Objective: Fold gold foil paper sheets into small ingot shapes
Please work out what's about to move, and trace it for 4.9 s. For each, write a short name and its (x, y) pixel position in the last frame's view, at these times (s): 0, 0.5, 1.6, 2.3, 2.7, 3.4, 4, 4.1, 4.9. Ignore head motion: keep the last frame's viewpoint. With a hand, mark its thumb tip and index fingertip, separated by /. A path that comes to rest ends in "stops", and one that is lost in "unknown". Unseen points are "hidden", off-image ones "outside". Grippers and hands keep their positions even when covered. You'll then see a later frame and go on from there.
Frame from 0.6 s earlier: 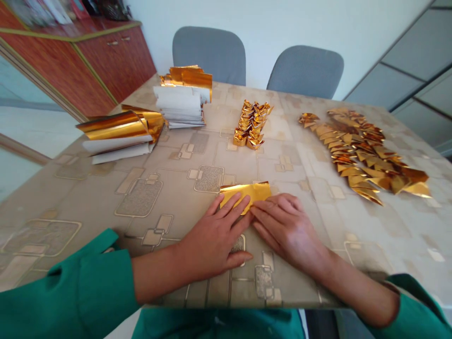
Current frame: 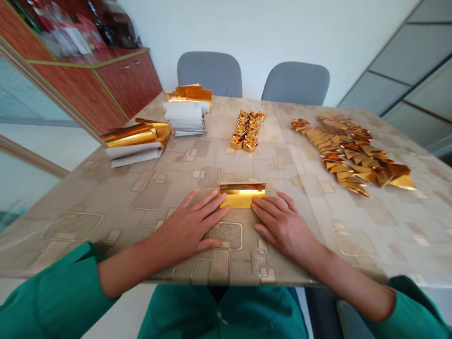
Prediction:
left hand: (222, 242)/(231, 209) (240, 203)/(243, 205) (237, 203)/(237, 201) (239, 206)/(238, 207) (235, 196)/(236, 185) (233, 194)/(235, 194) (240, 213)/(241, 210) (241, 213)/(240, 210) (247, 230)/(249, 213)
right hand: (255, 222)/(250, 208) (249, 202)/(250, 206) (254, 201)/(255, 204) (253, 210)/(256, 206) (259, 198)/(258, 203) (261, 199)/(259, 203) (255, 211)/(255, 207) (250, 213)/(252, 209) (259, 197)/(252, 189)

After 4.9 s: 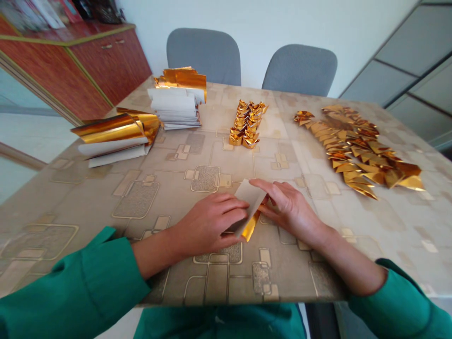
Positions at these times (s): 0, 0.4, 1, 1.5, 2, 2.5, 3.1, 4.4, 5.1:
gold foil paper sheet: (249, 207) (252, 201) (249, 191) (252, 202) (254, 197) (254, 198) (253, 196) (252, 200) (246, 196)
left hand: (247, 241)/(249, 220) (242, 231)/(242, 215) (232, 196)/(235, 180) (235, 207)/(239, 190) (253, 252)/(258, 209) (251, 255)/(256, 210) (252, 253)/(258, 212) (227, 244)/(231, 211) (235, 211)/(233, 210)
right hand: (261, 202)/(253, 193) (280, 194)/(273, 199) (264, 189)/(273, 202) (265, 194)/(269, 200) (265, 193)/(269, 199) (267, 192)/(270, 196) (270, 191)/(265, 187) (266, 232)/(266, 212) (242, 215)/(246, 209)

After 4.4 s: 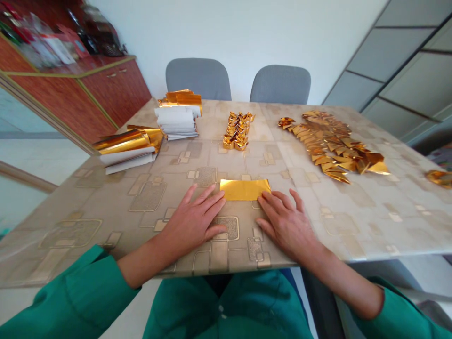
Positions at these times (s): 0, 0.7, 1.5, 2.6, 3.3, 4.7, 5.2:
left hand: (226, 227)/(227, 201) (231, 200)/(229, 201) (226, 192)/(225, 190) (228, 185)/(223, 185) (232, 197)/(238, 194) (228, 202)/(241, 195) (229, 193)/(239, 187)
right hand: (258, 215)/(257, 199) (237, 203)/(240, 199) (236, 196)/(242, 199) (244, 190)/(247, 196) (244, 189)/(246, 194) (250, 207)/(244, 199) (248, 206)/(245, 202)

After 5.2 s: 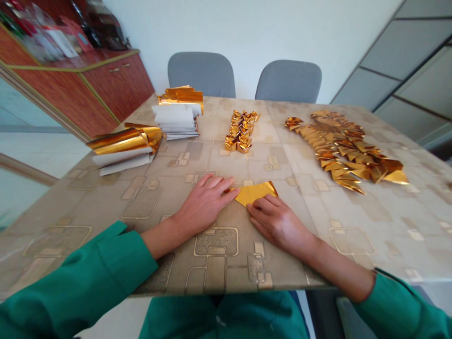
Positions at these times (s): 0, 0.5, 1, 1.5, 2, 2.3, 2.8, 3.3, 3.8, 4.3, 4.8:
gold foil paper sheet: (251, 194) (252, 195) (254, 195) (244, 194) (242, 201) (240, 204) (233, 207) (234, 196) (232, 196) (233, 195) (236, 196)
left hand: (229, 201)/(241, 194) (235, 215)/(247, 209) (235, 216)/(245, 210) (227, 211)/(235, 203) (231, 212)/(234, 203) (232, 206)/(235, 201) (230, 194)/(236, 198) (232, 225)/(223, 222) (223, 217)/(215, 222) (226, 219)/(230, 215) (224, 225)/(231, 217)
right hand: (250, 217)/(248, 212) (263, 213)/(254, 209) (281, 199)/(270, 201) (257, 213)/(248, 207) (253, 223)/(246, 217) (256, 230)/(242, 223) (245, 217)/(240, 218) (241, 211)/(239, 213) (236, 204)/(240, 208) (238, 203)/(240, 203) (243, 202)/(245, 200)

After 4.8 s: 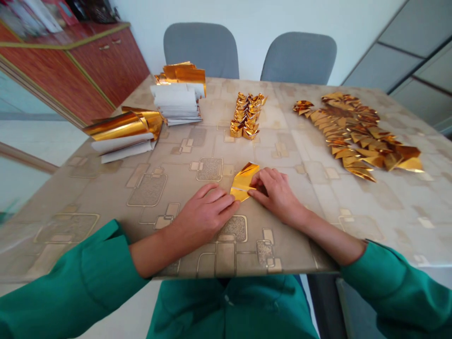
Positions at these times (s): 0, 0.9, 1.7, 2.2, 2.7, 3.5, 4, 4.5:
gold foil paper sheet: (243, 184) (243, 184) (247, 190) (247, 190) (245, 192) (253, 193) stops
left hand: (232, 212)/(238, 205) (218, 217)/(231, 210) (236, 195)/(236, 195) (236, 190)/(233, 191) (233, 189)/(238, 182) (242, 195)/(239, 200) (243, 211)/(246, 208) (240, 208)/(245, 207)
right hand: (250, 190)/(253, 187) (251, 191)/(255, 188) (257, 182)/(257, 190) (258, 184)/(258, 184) (257, 189)/(257, 187) (261, 196)/(265, 202) (266, 208)/(260, 207) (257, 192)/(258, 193)

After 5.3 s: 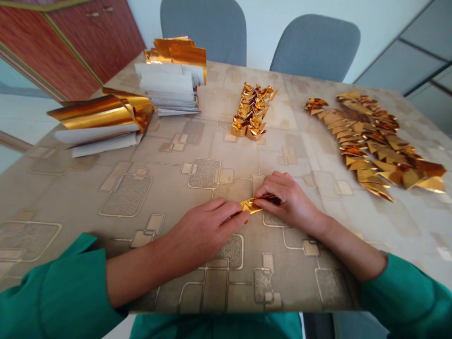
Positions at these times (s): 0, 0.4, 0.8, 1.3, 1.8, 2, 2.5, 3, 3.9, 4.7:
left hand: (233, 226)/(247, 216) (232, 226)/(248, 217) (230, 227)/(244, 218) (230, 230)/(247, 217) (223, 244)/(246, 221) (224, 244)/(245, 220) (232, 238)/(245, 221) (240, 233)/(251, 221) (244, 211)/(239, 209) (227, 219)/(229, 210)
right hand: (254, 200)/(260, 202) (254, 199)/(257, 197) (258, 198)/(259, 201) (254, 207)/(257, 201) (259, 202)/(257, 202) (257, 201)/(255, 200) (262, 197)/(255, 198) (258, 205)/(256, 205) (253, 193)/(257, 196) (260, 193)/(259, 197)

